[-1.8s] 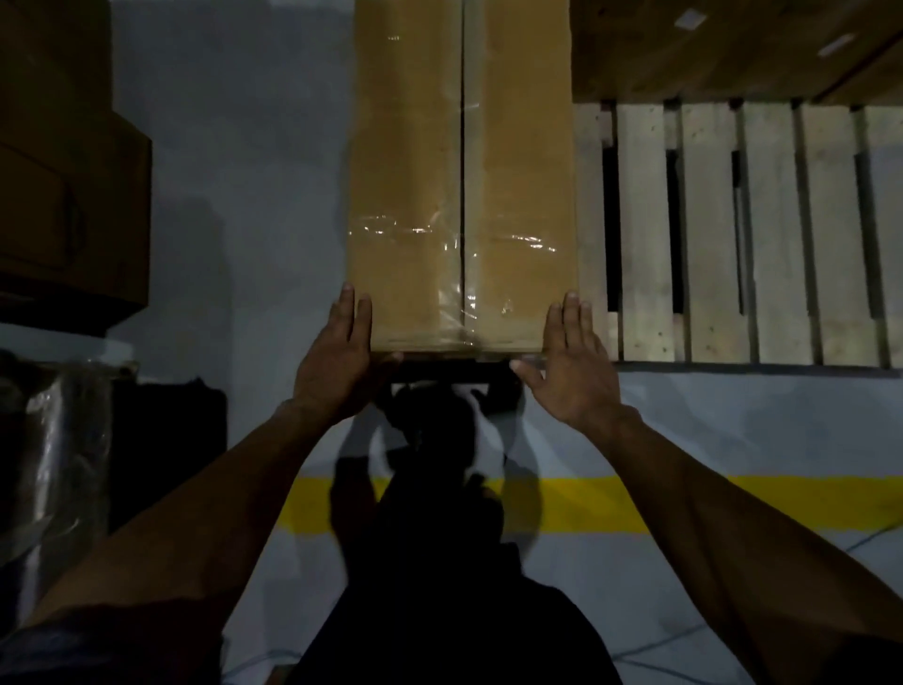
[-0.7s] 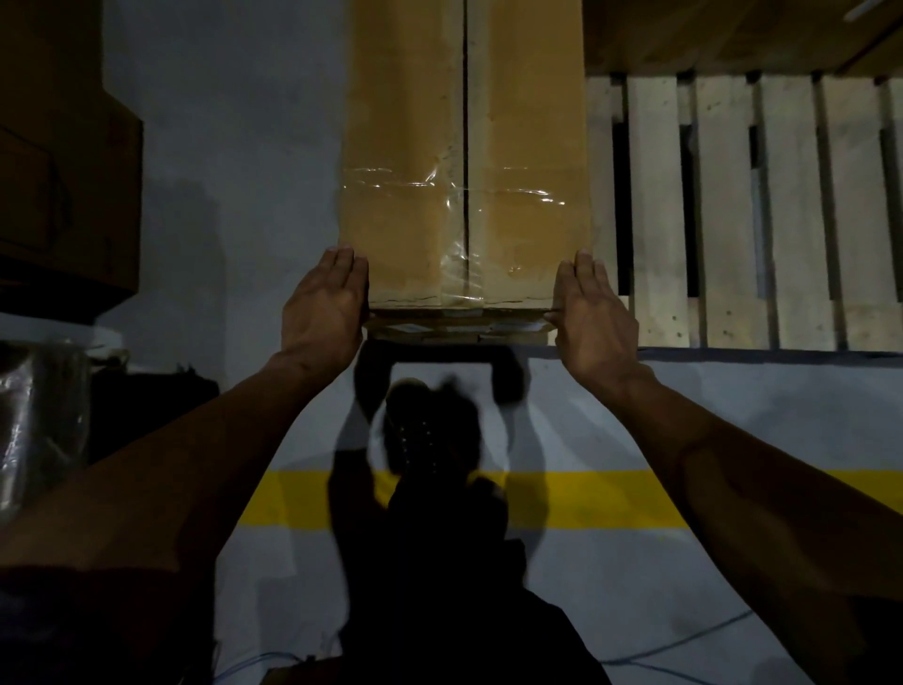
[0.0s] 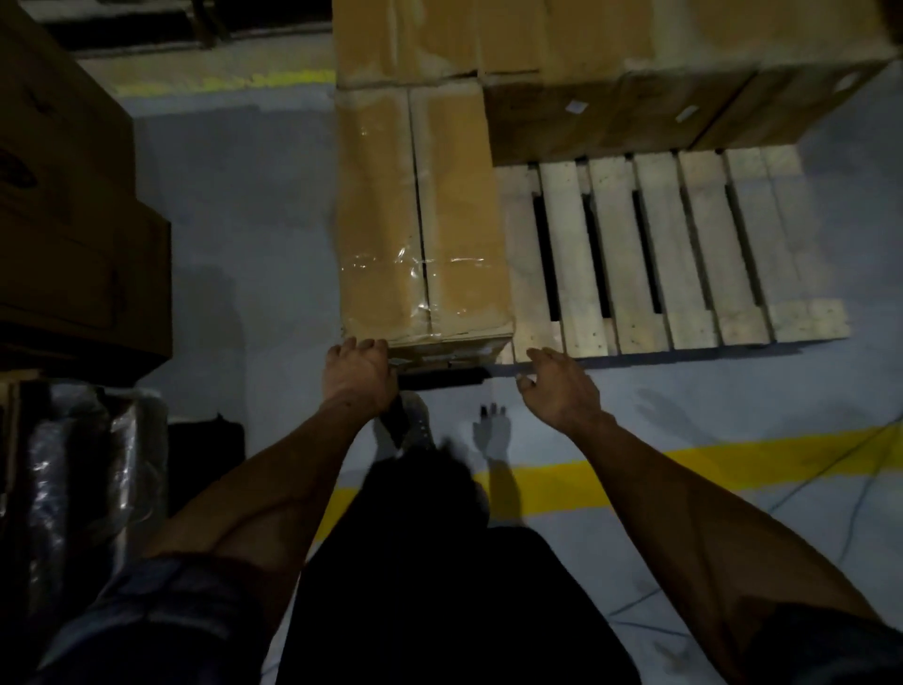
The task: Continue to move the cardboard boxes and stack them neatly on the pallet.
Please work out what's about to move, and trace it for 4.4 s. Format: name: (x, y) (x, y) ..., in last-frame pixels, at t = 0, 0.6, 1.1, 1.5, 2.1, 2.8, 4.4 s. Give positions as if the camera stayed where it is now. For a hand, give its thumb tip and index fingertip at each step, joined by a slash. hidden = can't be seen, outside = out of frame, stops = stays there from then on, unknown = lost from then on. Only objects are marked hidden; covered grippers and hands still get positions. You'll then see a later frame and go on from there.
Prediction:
left hand: (390, 368)/(377, 355) (522, 327)/(499, 287) (793, 211)/(738, 179) outside outside outside outside
right hand: (521, 374)/(533, 350) (698, 344)/(721, 324) outside outside outside outside unknown

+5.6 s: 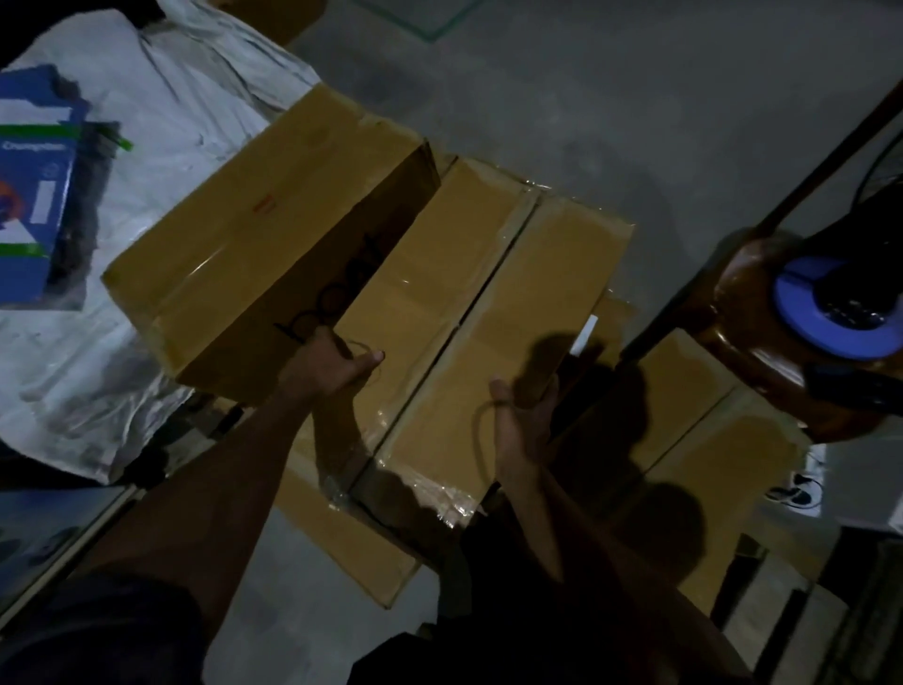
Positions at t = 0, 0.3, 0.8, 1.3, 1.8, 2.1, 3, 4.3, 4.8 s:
cardboard box marked with circled 21: (459, 339) (460, 340) (450, 416) (330, 604) outside outside hidden hidden hidden
left hand: (384, 349)/(335, 354) (402, 331)/(357, 299) (371, 417)/(328, 387) outside outside outside unknown
right hand: (492, 378)/(546, 373) (490, 377)/(551, 374) (475, 463)/(538, 439) outside/(454, 656) outside outside unknown

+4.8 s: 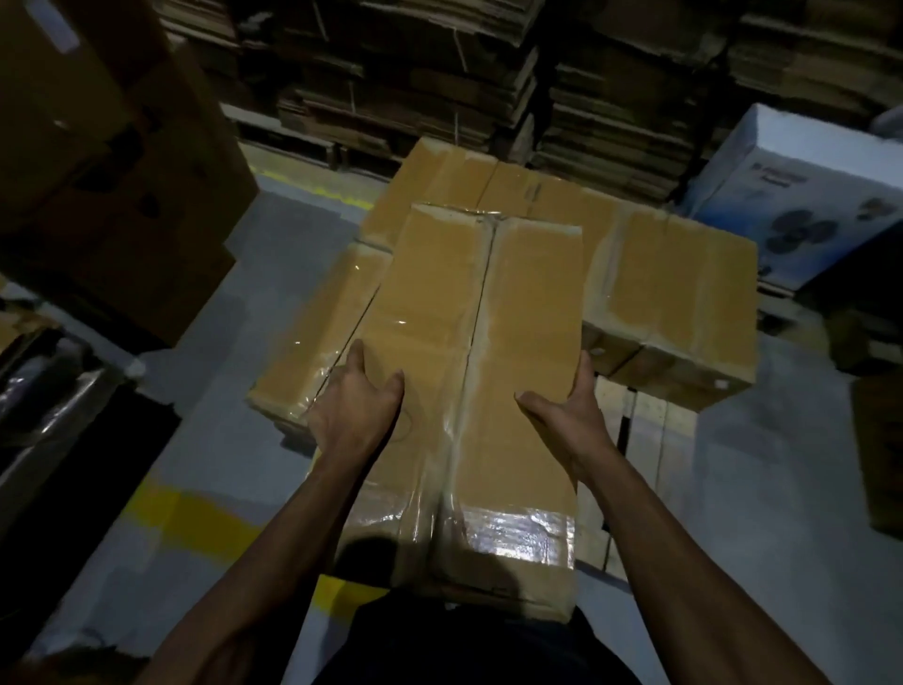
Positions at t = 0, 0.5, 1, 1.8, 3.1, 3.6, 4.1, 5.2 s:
cardboard box marked with circled 21: (466, 395) (462, 424) (459, 436) (457, 412) (466, 399) (472, 365) (476, 361) (478, 356)
left hand: (397, 368)/(354, 340) (426, 371)/(394, 371) (427, 389)/(398, 379) (425, 385)/(388, 361) (414, 394)/(397, 365) (367, 463)/(368, 422) (357, 454)/(369, 422) (359, 453)/(369, 423)
right hand: (513, 389)/(577, 344) (526, 400)/(566, 374) (494, 406)/(536, 389) (474, 400)/(514, 385) (470, 420)/(505, 407) (441, 479)/(479, 463) (442, 486)/(477, 464) (447, 484)/(479, 462)

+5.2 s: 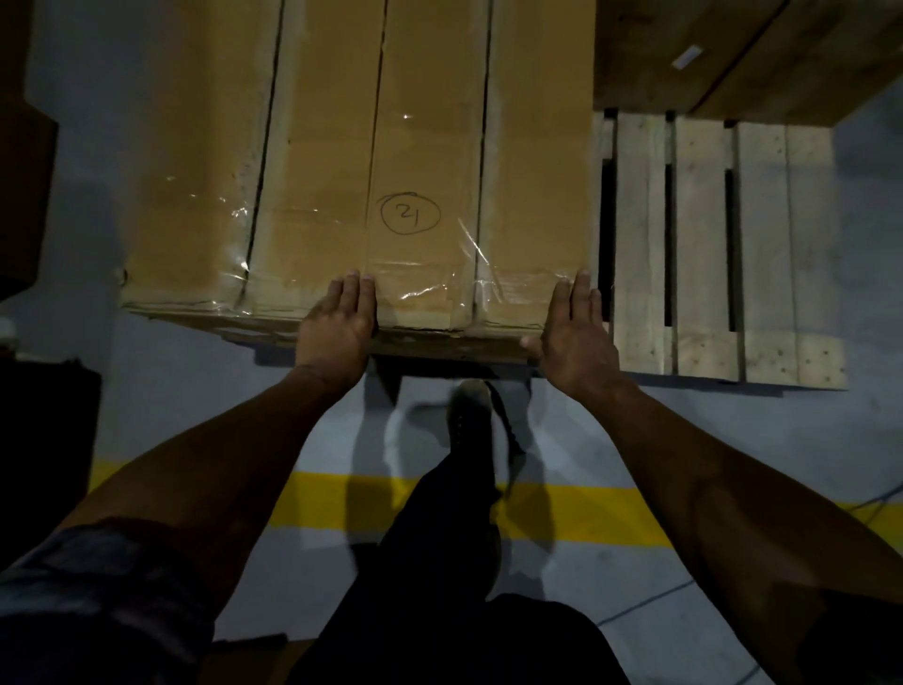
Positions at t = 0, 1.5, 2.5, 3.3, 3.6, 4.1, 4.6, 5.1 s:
cardboard box marked with circled 21: (483, 158) (432, 161) stops
left hand: (362, 331)/(360, 277) outside outside outside outside outside outside outside
right hand: (527, 333)/(568, 281) outside outside outside outside outside outside outside

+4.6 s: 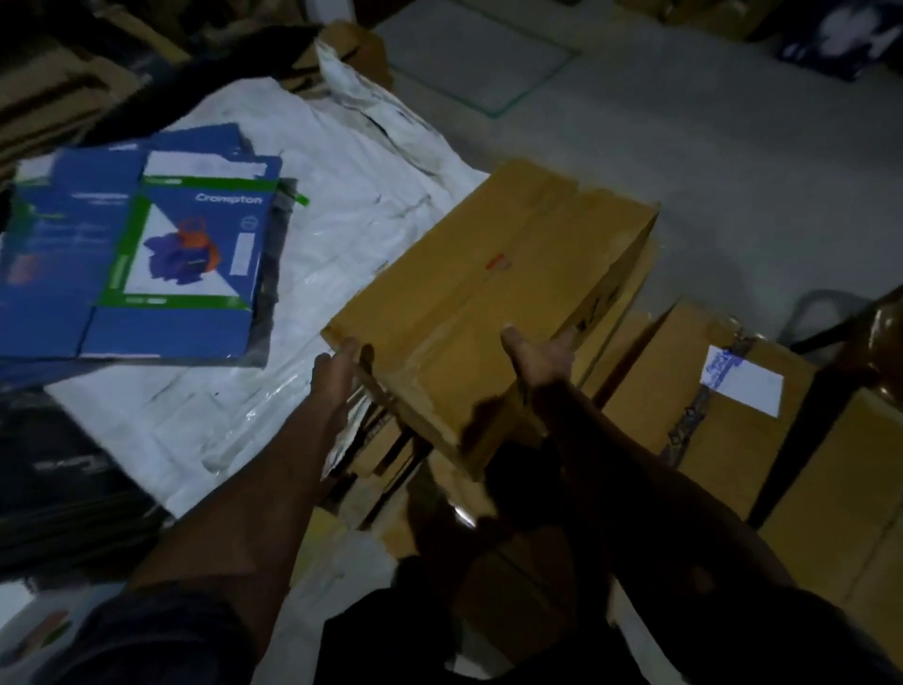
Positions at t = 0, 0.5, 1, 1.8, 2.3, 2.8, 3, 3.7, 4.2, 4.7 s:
boAt cardboard box with small red sticker: (494, 299) (495, 299) (511, 303) (588, 384) (589, 389) (587, 409) (574, 459) outside hidden hidden
left hand: (353, 323)/(346, 353) (373, 321)/(351, 330) (432, 364)/(388, 365) (612, 513)/(543, 540) (644, 454)/(548, 417) (673, 474)/(560, 439) (648, 552)/(550, 531) unknown
right hand: (506, 320)/(575, 330) (497, 323)/(571, 320) (562, 322)/(626, 299) (751, 453)/(776, 397) (717, 432)/(755, 379) (736, 456)/(763, 396) (724, 504)/(744, 423) outside unknown

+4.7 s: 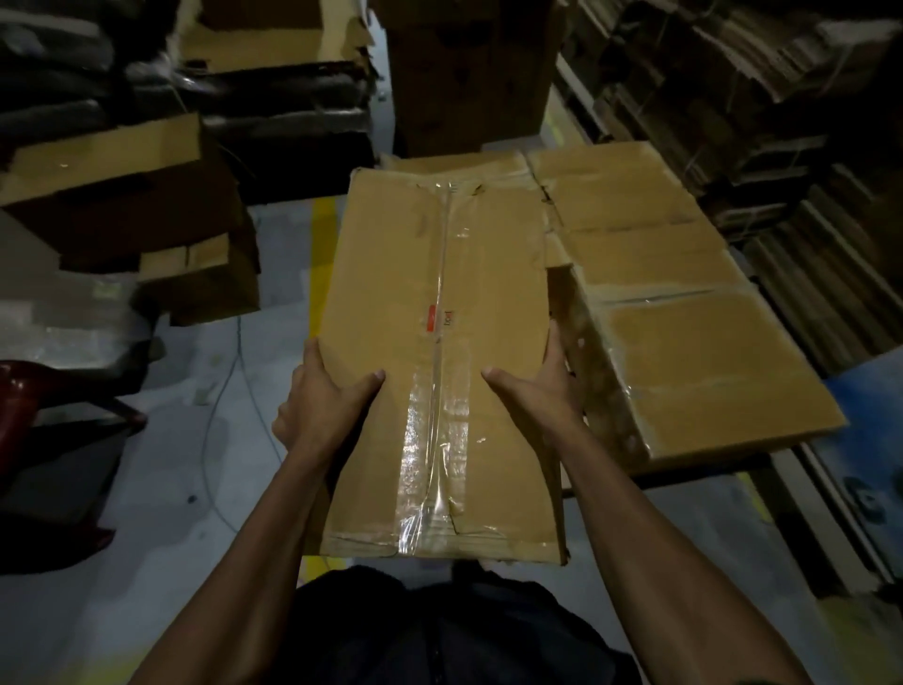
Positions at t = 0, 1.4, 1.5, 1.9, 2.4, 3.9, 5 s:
boAt cardboard box with small red sticker: (440, 353) (406, 168) (418, 166) (440, 167) (442, 216) (490, 311) (481, 308)
left hand: (380, 365)/(321, 338) (371, 143)/(367, 134) (387, 141)/(382, 130) (419, 137)/(426, 133) (435, 192)/(443, 183) (464, 294)/(473, 271) (423, 294)/(443, 284)
right hand: (478, 366)/(551, 319) (421, 181)/(490, 190) (433, 180)/(500, 190) (447, 180)/(501, 203) (443, 218)/(484, 256) (478, 327)/(512, 360) (431, 354)/(454, 365)

